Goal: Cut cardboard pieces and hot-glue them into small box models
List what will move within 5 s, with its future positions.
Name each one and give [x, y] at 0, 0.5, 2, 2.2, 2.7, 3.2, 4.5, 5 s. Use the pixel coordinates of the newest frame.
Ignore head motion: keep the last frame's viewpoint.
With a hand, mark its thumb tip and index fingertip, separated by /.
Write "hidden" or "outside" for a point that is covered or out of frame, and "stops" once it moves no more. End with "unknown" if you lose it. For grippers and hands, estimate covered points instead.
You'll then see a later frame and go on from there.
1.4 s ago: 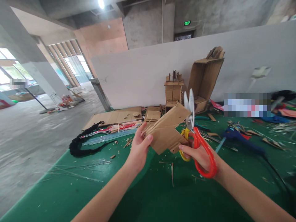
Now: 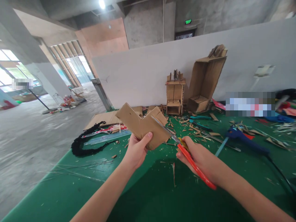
scissors with red and yellow handles: [182, 148] [182, 151] [204, 141] [203, 143] [209, 145] stops
notched cardboard sheet: [146, 126] [147, 128] [130, 138] [134, 142] [148, 162] [154, 170] [158, 167] [158, 167]
thin pointed stick: [164, 144] [164, 144] [164, 144] [164, 144] [170, 142] [186, 149] [167, 151] hidden
left hand: [151, 132]/[146, 125] [151, 133]/[147, 123] [130, 138]/[127, 130] [135, 143]/[130, 132] [144, 149]/[142, 144] [157, 174]/[158, 153] [166, 172]/[167, 161] [166, 171]/[167, 160]
right hand: [177, 153]/[181, 150] [177, 154]/[184, 154] [211, 143]/[215, 143] [201, 142]/[204, 137] [178, 142]/[178, 145] [175, 129]/[173, 136] [163, 138]/[173, 154] [166, 137]/[174, 152]

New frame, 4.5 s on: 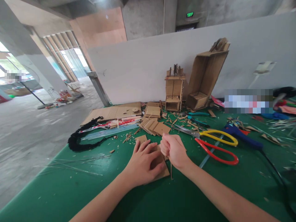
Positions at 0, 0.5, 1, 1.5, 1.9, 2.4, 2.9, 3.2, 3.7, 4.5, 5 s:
notched cardboard sheet: [156, 162] [156, 162] [156, 162] [156, 162] [156, 162] [147, 171] [144, 144] [154, 131] [159, 132] [164, 128] [166, 128]
thin pointed stick: [165, 145] hidden hidden hidden hidden [156, 156] [155, 143] [166, 129] [161, 132] [173, 132] hidden
left hand: [163, 166]/[165, 156] [163, 166]/[165, 155] [164, 165]/[165, 155] [163, 165]/[164, 155] [161, 166]/[164, 156] [154, 159]/[150, 142] [145, 130]/[142, 133] [146, 129]/[148, 116] [153, 130]/[153, 137] [158, 132]/[162, 124] [159, 134]/[164, 125]
right hand: [162, 133]/[171, 148] [164, 131]/[172, 146] [164, 132]/[169, 147] [165, 134]/[171, 149] [156, 139]/[160, 152] [161, 152]/[164, 156] [164, 150]/[162, 149] [177, 139]/[167, 128] [171, 143]/[165, 133] [172, 133]/[176, 141] [177, 140]/[171, 143]

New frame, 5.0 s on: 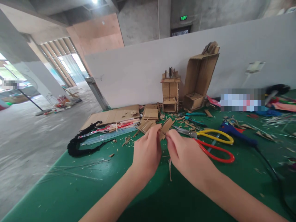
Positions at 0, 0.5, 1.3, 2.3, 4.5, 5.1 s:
scissors with red and yellow handles: [203, 139] [203, 139] [203, 139] [203, 139] [197, 146] [186, 150]
notched cardboard sheet: [163, 130] [165, 127] [147, 121] [165, 134] [155, 142] [156, 146]
thin pointed stick: hidden hidden [161, 127] hidden [167, 155] [167, 155]
left hand: [155, 136]/[160, 127] [157, 139]/[163, 126] [139, 119]/[144, 112] [153, 135]/[151, 137] [144, 137]/[139, 137] [146, 140]/[139, 140]
right hand: [172, 142]/[167, 144] [164, 129]/[166, 137] [166, 129]/[166, 136] [171, 134]/[166, 133] [199, 151]/[200, 149] [184, 160]/[189, 152]

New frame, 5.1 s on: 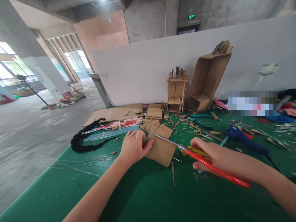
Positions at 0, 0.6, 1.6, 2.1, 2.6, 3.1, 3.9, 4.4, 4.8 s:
scissors with red and yellow handles: [193, 153] [191, 156] [191, 158] [190, 159] [188, 159] [189, 166] [201, 134] [202, 140] [180, 141]
notched cardboard sheet: [160, 147] [159, 147] [160, 149] [161, 151] [162, 154] [162, 160] [152, 183] stops
small cardboard rectangle: [164, 133] [160, 134] [162, 137] [163, 139] [166, 141] [172, 137] [172, 137] [176, 138] [174, 145]
left hand: [150, 140]/[144, 140] [149, 139]/[142, 142] [149, 140]/[141, 142] [149, 142]/[141, 142] [153, 144]/[144, 144] [154, 147]/[145, 144] [163, 140]/[164, 137] [174, 134]/[176, 131] [178, 148]/[173, 144]
right hand: [192, 163]/[196, 155] [189, 167]/[187, 150] [185, 165]/[185, 150] [184, 163]/[184, 151] [186, 170]/[184, 150] [183, 173]/[185, 158] [197, 137]/[203, 131] [198, 142]/[203, 135] [178, 149]/[178, 137]

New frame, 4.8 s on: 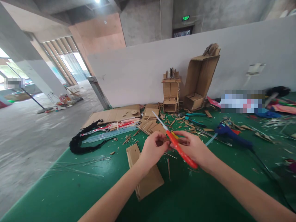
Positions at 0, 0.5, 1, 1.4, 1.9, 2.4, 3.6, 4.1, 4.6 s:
scissors with red and yellow handles: [173, 138] [175, 135] [182, 131] [184, 132] [185, 137] [181, 146] [180, 147] [179, 148] [180, 150]
notched cardboard sheet: [147, 179] [147, 179] [147, 179] [145, 173] [141, 153] [138, 142] [144, 144] [144, 145] [144, 147]
small cardboard rectangle: [167, 142] [168, 144] [178, 140] hidden hidden hidden hidden hidden hidden
left hand: [172, 145]/[167, 142] [168, 146]/[165, 141] [145, 128]/[145, 127] [137, 156]/[131, 150] [142, 129]/[141, 118] [140, 127]/[131, 113] [150, 135]/[143, 128] stops
right hand: [171, 145]/[172, 135] [171, 146]/[173, 135] [179, 140]/[181, 130] [182, 137]/[183, 127] [183, 146]/[179, 130] [178, 156]/[174, 140] [179, 160]/[173, 138] [178, 159]/[172, 138] [176, 157]/[170, 142]

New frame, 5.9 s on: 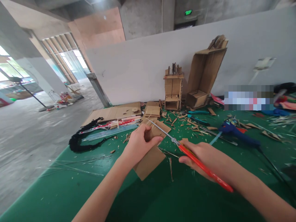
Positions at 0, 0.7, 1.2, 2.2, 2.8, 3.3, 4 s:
scissors with red and yellow handles: [184, 149] [200, 128] [199, 128] [210, 122] [201, 124] [197, 123] [198, 124]
notched cardboard sheet: [148, 155] [132, 148] [131, 144] stops
small cardboard rectangle: hidden hidden hidden [181, 111] [183, 130] [183, 131] [182, 132]
left hand: [161, 137]/[152, 132] [142, 127]/[137, 121] [172, 117]/[168, 116] [178, 113]/[178, 115] [168, 131]/[175, 122] [174, 129]/[177, 127] [174, 133]/[181, 125]
right hand: [178, 157]/[180, 150] [191, 130]/[193, 135] [193, 132]/[196, 125] [199, 124]/[200, 123] [188, 129]/[193, 120] stops

